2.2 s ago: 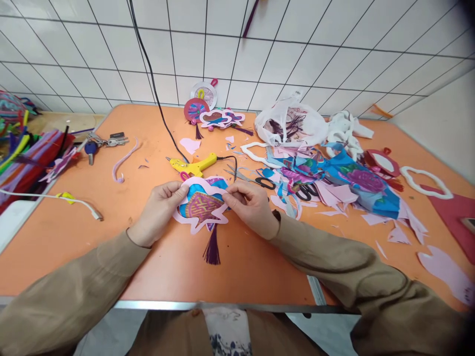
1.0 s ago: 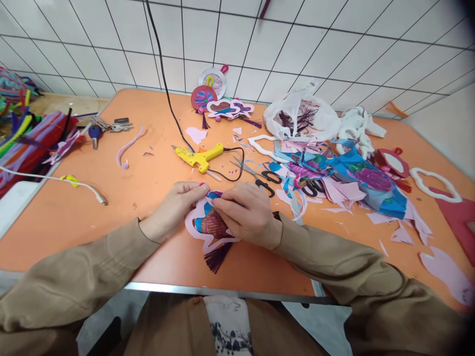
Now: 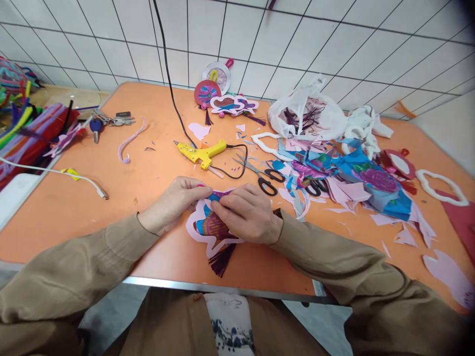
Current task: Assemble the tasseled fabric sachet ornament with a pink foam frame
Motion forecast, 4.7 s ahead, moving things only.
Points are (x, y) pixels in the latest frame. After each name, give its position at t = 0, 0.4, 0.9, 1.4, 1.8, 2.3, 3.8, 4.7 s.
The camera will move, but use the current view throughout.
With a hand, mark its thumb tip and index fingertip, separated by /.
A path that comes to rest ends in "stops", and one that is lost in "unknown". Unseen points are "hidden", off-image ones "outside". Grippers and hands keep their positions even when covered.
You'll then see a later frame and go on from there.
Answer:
blue and maroon fabric sachet with tassel: (213, 222) (214, 221) (216, 226) (215, 226) (215, 222) (221, 221) (221, 208) (221, 209)
pink foam frame: (212, 224) (212, 223) (216, 228) (215, 228) (215, 224) (219, 222) (220, 212) (221, 213)
left hand: (218, 190)/(206, 203) (218, 190)/(209, 203) (220, 193)/(209, 206) (220, 193)/(209, 206) (221, 194)/(210, 205) (220, 187)/(207, 207) (218, 189)/(212, 196) (215, 190)/(215, 192)
right hand: (218, 211)/(212, 211) (217, 210)/(212, 210) (216, 204)/(216, 208) (216, 210)/(213, 211) (219, 201)/(215, 201) (220, 194)/(220, 198) (226, 186)/(228, 186) (226, 185)/(234, 187)

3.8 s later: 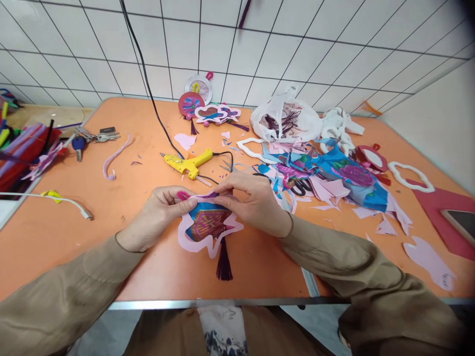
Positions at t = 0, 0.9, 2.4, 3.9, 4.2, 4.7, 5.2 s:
blue and maroon fabric sachet with tassel: (208, 220) (208, 221) (200, 209) (219, 175) (221, 178) (224, 182) (226, 180)
pink foam frame: (207, 223) (208, 225) (199, 209) (219, 175) (219, 178) (222, 182) (224, 180)
left hand: (203, 201)/(198, 208) (200, 202)/(201, 204) (194, 189)/(196, 203) (218, 153)/(210, 169) (218, 153)/(211, 170) (221, 161)/(215, 173) (218, 162)/(211, 171)
right hand: (212, 197)/(214, 196) (211, 196)/(220, 197) (211, 191)/(223, 201) (225, 150)/(226, 159) (224, 155)/(229, 161) (226, 162)/(223, 161) (228, 159)/(225, 159)

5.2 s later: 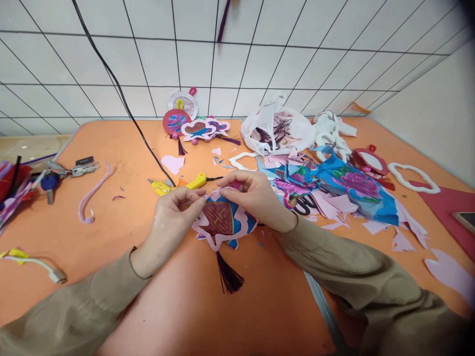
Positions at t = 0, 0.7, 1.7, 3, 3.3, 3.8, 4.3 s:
blue and maroon fabric sachet with tassel: (221, 218) (216, 213) (200, 195) (207, 212) (210, 213) (212, 219) (209, 222)
pink foam frame: (219, 218) (211, 213) (193, 197) (203, 215) (209, 227) (218, 229) (218, 232)
left hand: (209, 198)/(202, 209) (212, 193)/(206, 206) (162, 169)/(181, 190) (216, 199)/(207, 209) (218, 207)/(210, 210) (214, 211)/(221, 221) (215, 203)/(215, 219)
right hand: (220, 190)/(217, 189) (224, 184)/(219, 173) (216, 190)/(218, 193) (219, 194)/(222, 190) (220, 197)/(224, 192) (221, 201)/(228, 217) (218, 205)/(221, 221)

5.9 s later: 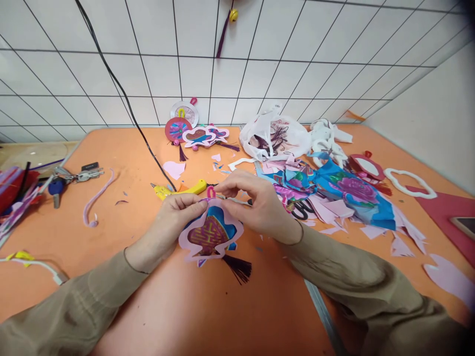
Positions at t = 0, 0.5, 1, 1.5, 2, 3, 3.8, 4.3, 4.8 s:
blue and maroon fabric sachet with tassel: (211, 231) (208, 229) (212, 233) (214, 230) (216, 225) (216, 226) (212, 218) stops
pink foam frame: (211, 231) (202, 233) (215, 234) (212, 231) (216, 226) (214, 229) (212, 220) stops
left hand: (216, 202)/(213, 211) (215, 200)/(210, 211) (218, 202)/(216, 216) (216, 200)/(216, 215) (217, 201)/(215, 214) (219, 202)/(221, 207) (210, 195)/(208, 206) (209, 194)/(209, 202) (208, 194)/(208, 201)
right hand: (224, 197)/(219, 200) (224, 203)/(222, 213) (216, 204)/(210, 204) (216, 200)/(218, 205) (221, 194)/(219, 198) (214, 199)/(223, 201) (219, 194)/(220, 199) (220, 197)/(224, 204) (219, 196)/(222, 205)

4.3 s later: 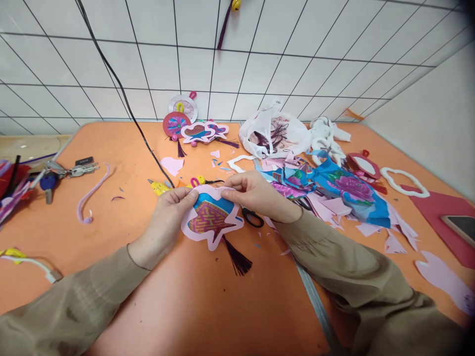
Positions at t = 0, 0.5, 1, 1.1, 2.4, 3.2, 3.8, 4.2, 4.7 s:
blue and maroon fabric sachet with tassel: (210, 215) (209, 213) (205, 211) (205, 211) (216, 203) (217, 199) (213, 198) (214, 198) (210, 199)
pink foam frame: (211, 217) (210, 214) (206, 212) (206, 212) (216, 203) (216, 200) (213, 199) (214, 200) (210, 201)
left hand: (207, 190)/(207, 199) (207, 190)/(206, 198) (201, 187)/(200, 196) (201, 187)/(200, 196) (199, 184)/(199, 203) (198, 187)/(200, 199) (203, 186)/(200, 199) (200, 185)/(197, 198) (195, 188)/(193, 202)

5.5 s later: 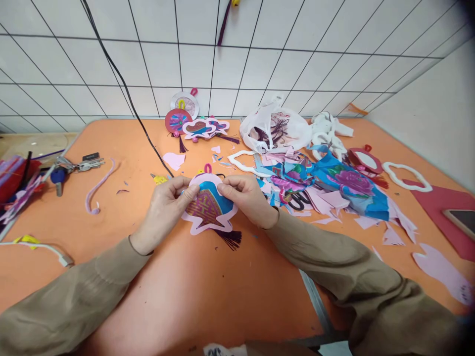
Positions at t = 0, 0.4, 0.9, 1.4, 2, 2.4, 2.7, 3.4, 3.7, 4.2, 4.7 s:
blue and maroon fabric sachet with tassel: (208, 205) (206, 205) (207, 205) (206, 205) (200, 201) (201, 200) (201, 200) (206, 194) (207, 191) (206, 191) (207, 197)
pink foam frame: (208, 205) (206, 206) (207, 205) (206, 206) (200, 202) (201, 201) (202, 201) (205, 195) (207, 192) (206, 193) (207, 199)
left hand: (203, 184)/(201, 192) (198, 183)/(192, 202) (201, 185)/(194, 200) (201, 184)/(198, 198) (195, 178)/(185, 199) (193, 178)/(185, 199) (193, 179)/(185, 199) (185, 170)/(194, 192) (199, 181)/(195, 193) (197, 181)/(193, 193) (201, 184)/(192, 202)
right hand: (216, 185)/(224, 198) (215, 188)/(226, 201) (215, 187)/(227, 200) (215, 188)/(226, 200) (218, 188)/(219, 193) (218, 187)/(219, 194) (219, 185)/(222, 194) (222, 178)/(228, 190) (224, 176)/(226, 186) (223, 178)/(228, 189) (227, 181)/(234, 195)

